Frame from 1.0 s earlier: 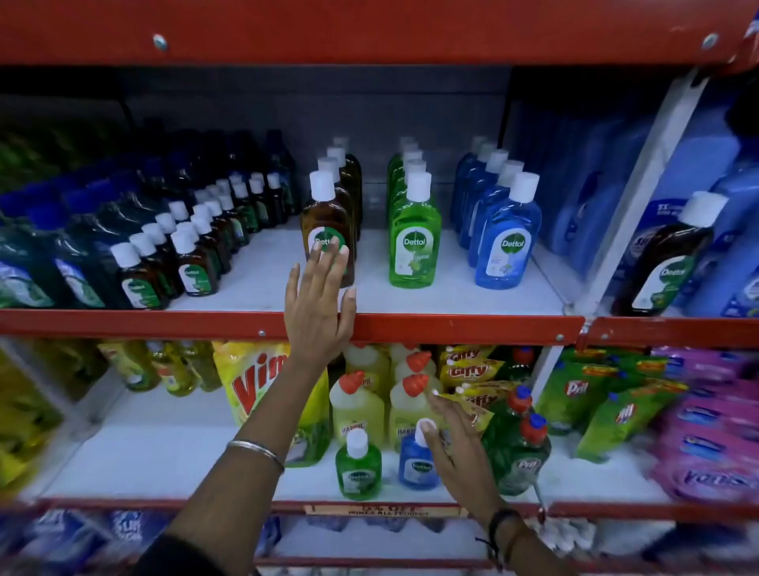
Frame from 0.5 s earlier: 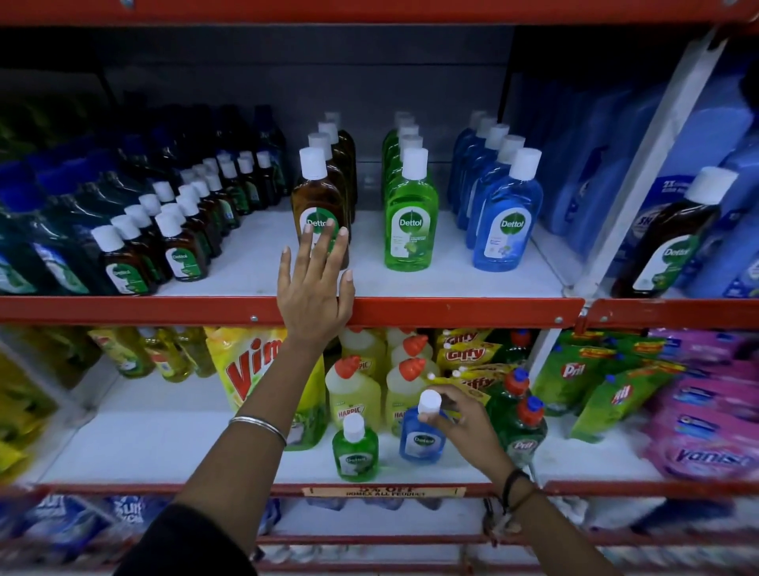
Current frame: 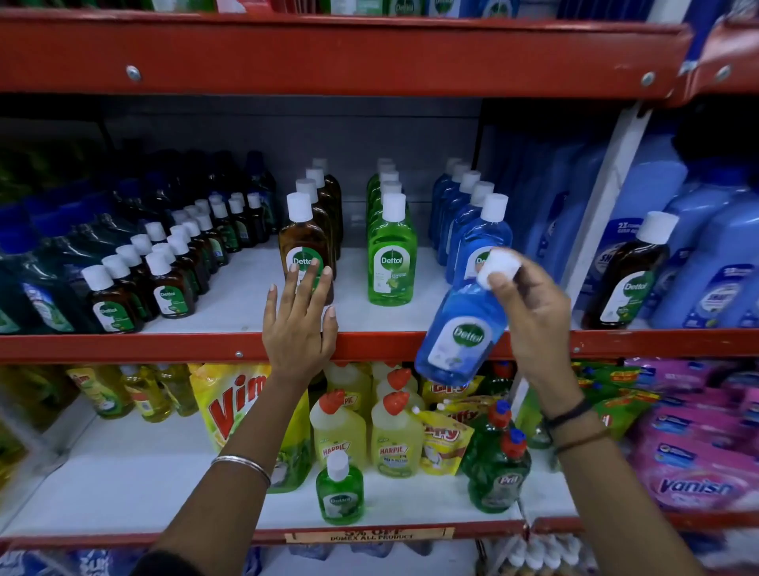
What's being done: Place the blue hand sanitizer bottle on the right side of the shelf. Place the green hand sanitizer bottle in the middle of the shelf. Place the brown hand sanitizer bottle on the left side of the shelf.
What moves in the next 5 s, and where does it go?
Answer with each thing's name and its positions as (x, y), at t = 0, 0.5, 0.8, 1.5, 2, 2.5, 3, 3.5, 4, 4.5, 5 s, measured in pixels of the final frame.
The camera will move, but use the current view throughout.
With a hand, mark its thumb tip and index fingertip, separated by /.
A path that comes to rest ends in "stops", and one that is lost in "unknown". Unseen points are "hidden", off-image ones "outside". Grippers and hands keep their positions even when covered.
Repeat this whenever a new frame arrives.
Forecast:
blue Dettol bottle: (465, 327) (498, 277) stops
green Dettol bottle: (340, 490) (340, 490) (340, 490) (340, 490) (340, 484) (379, 349) (397, 280) stops
brown Dettol bottle: (627, 279) (627, 279) (627, 279) (627, 279) (627, 279) (627, 279) (627, 279) (627, 279) (627, 279) (628, 276) (515, 288)
left hand: (328, 303)/(323, 267) (328, 304)/(322, 267) (327, 303)/(322, 267) (311, 308)/(304, 270) (309, 310)/(304, 275) (308, 311)/(305, 274) (308, 312)/(304, 273) (310, 312)/(305, 273) (308, 310)/(302, 277) (307, 311)/(300, 279) (281, 309)/(269, 271)
right hand: (493, 275)/(493, 253) (509, 223)/(514, 212) (498, 230)/(507, 217) (380, 414)/(375, 400) (335, 473)/(337, 447) (384, 300)/(393, 273) (393, 229)/(402, 213) (427, 233)/(440, 211) (649, 218)/(679, 199) (640, 223)/(678, 214) (523, 201)/(573, 192)

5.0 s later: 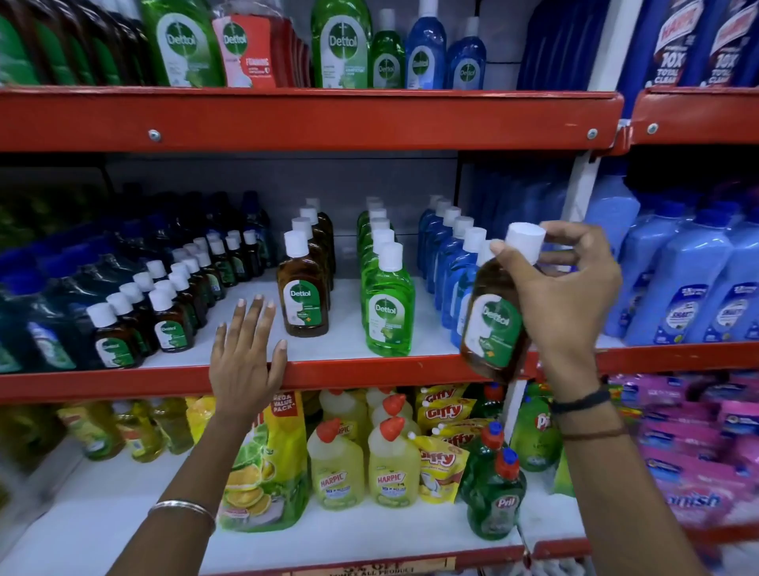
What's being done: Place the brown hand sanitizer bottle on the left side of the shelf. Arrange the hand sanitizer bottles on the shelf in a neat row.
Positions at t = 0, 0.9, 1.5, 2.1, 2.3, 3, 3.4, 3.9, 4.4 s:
blue Dettol bottle: (464, 297) (464, 297) (464, 297) (464, 297) (464, 297) (464, 297) (464, 297) (486, 304) (484, 302)
brown Dettol bottle: (498, 311) (301, 310) stops
left hand: (281, 339)/(270, 303) (252, 342)/(247, 307) (258, 308)/(280, 281) (266, 317)/(268, 288) (331, 322)/(342, 292) (361, 301)/(362, 278) (405, 311)/(390, 285) (473, 287)/(460, 276) (474, 296)/(461, 278)
right hand: (499, 236)/(541, 227) (276, 257)/(309, 244) (310, 313)/(322, 300) (330, 308)/(337, 291) (402, 320)/(409, 292) (437, 291)/(411, 283) (492, 311)/(479, 285) (532, 300)/(507, 286) (535, 294)/(508, 284)

